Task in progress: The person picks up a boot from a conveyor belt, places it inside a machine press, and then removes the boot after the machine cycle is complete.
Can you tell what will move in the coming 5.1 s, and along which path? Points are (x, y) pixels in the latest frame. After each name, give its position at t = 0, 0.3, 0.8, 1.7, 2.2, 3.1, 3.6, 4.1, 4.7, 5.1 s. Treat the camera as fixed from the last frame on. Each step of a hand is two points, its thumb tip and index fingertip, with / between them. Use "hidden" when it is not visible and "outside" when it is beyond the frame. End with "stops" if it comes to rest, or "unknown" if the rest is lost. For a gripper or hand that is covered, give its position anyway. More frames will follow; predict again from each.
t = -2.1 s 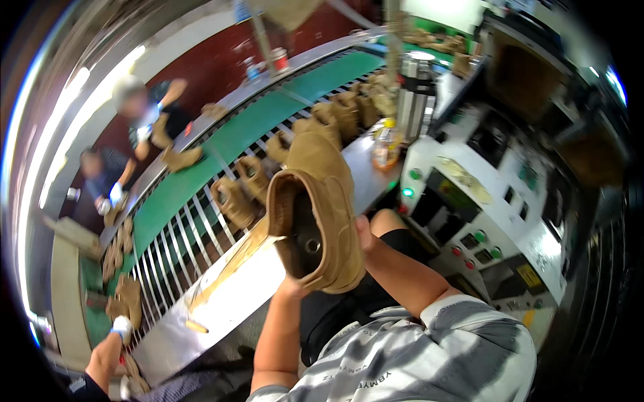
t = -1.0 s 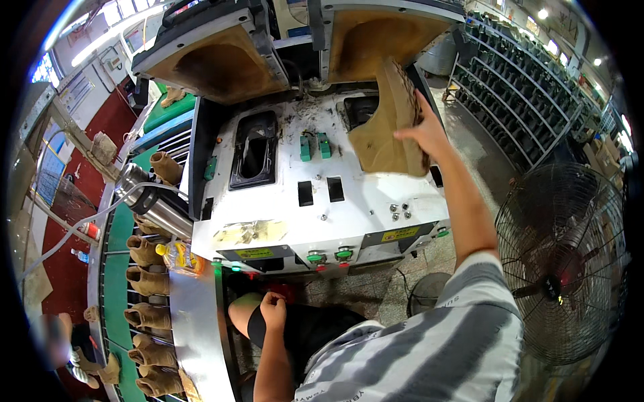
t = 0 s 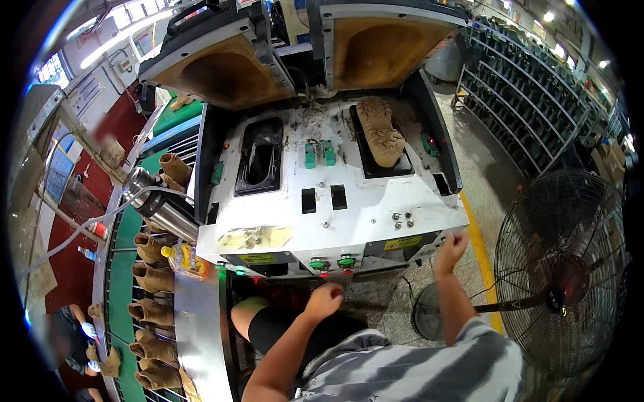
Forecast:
tan suede boot: hidden hidden hidden hidden outside outside (193, 368) (245, 157) (275, 131) (287, 130)
left hand: (338, 294)/(339, 289) (339, 277)/(342, 275) (238, 389)/(236, 388) outside outside outside (212, 371)/(201, 353) unknown
right hand: (446, 229)/(449, 234) (440, 252)/(441, 255) (254, 337)/(254, 334) outside outside (198, 401)/outside (245, 319)/(227, 321) (241, 149)/(257, 118) (265, 113)/(281, 102) (264, 115)/(279, 105)

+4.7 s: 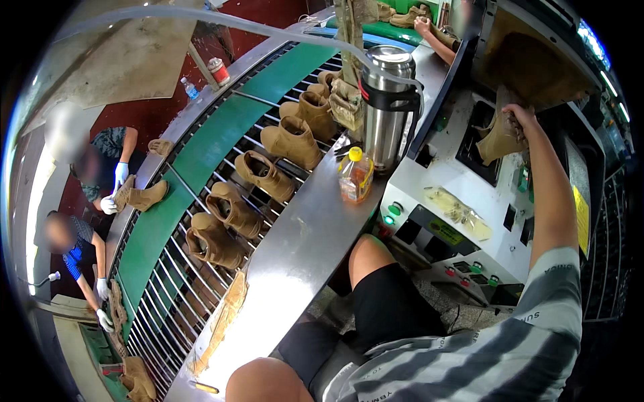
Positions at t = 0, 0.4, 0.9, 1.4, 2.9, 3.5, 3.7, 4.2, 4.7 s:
tan suede boot: hidden hidden hidden hidden (587, 241) (587, 241) (587, 241) (577, 210) (590, 244)
tan suede boot: (502, 129) (512, 138) (490, 131) (500, 129) hidden hidden hidden hidden hidden
right hand: (507, 109)/(517, 109) (504, 109)/(512, 109) (479, 131)/(502, 123) (459, 148)/(468, 125) (437, 311)/(440, 303) (438, 306)/(439, 300) (493, 284)/(498, 278) (559, 210)/(575, 200) (560, 253)/(584, 256)

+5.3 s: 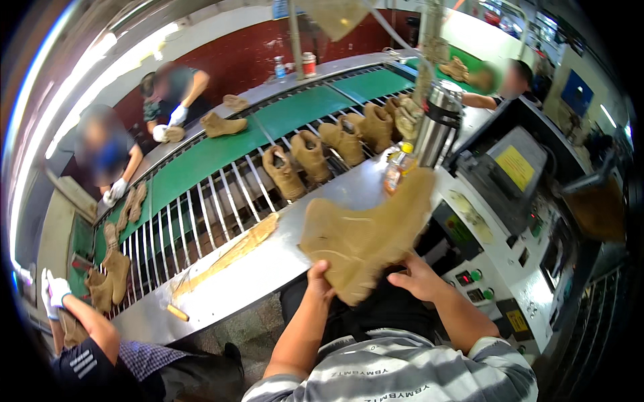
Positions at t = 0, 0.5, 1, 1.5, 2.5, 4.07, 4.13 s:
tan suede boot: (364, 236) (227, 195) (237, 190) (244, 191) stops
left hand: (325, 266)/(338, 243) (227, 204)/(217, 200) (245, 204)/(229, 200) (223, 260)/(224, 267) (222, 258)/(224, 265) (214, 261)/(215, 269) (213, 262)/(213, 269)
right hand: (387, 282)/(388, 254) (365, 250)/(391, 229) (368, 244)/(387, 232) (373, 241)/(388, 233) (372, 242)/(388, 232) (449, 208)/(457, 199) (483, 180)/(496, 176)

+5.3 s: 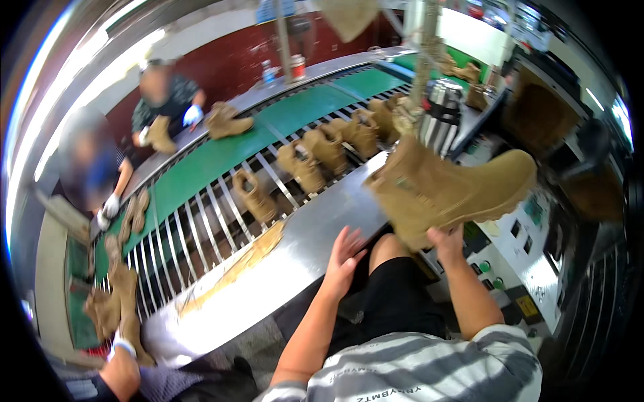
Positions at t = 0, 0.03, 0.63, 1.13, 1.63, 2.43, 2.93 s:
tan suede boot: (448, 191) (425, 200) (210, 233) (219, 209) (223, 215) stops
tan suede boot: (161, 135) (161, 135) (161, 135) (161, 135) (161, 135) (153, 126) (215, 300)
left hand: (338, 262)/(334, 235) (346, 262)/(348, 226) (213, 239)/(205, 239) (236, 224)/(216, 222) (199, 198)/(195, 205) (156, 201)/(157, 205) (219, 313)/(227, 321)
right hand: (431, 230)/(445, 202) (411, 244)/(421, 209) (352, 271)/(350, 263) (271, 239)/(276, 237) (261, 242)/(267, 241) (254, 244)/(262, 244) (261, 280)/(236, 300)

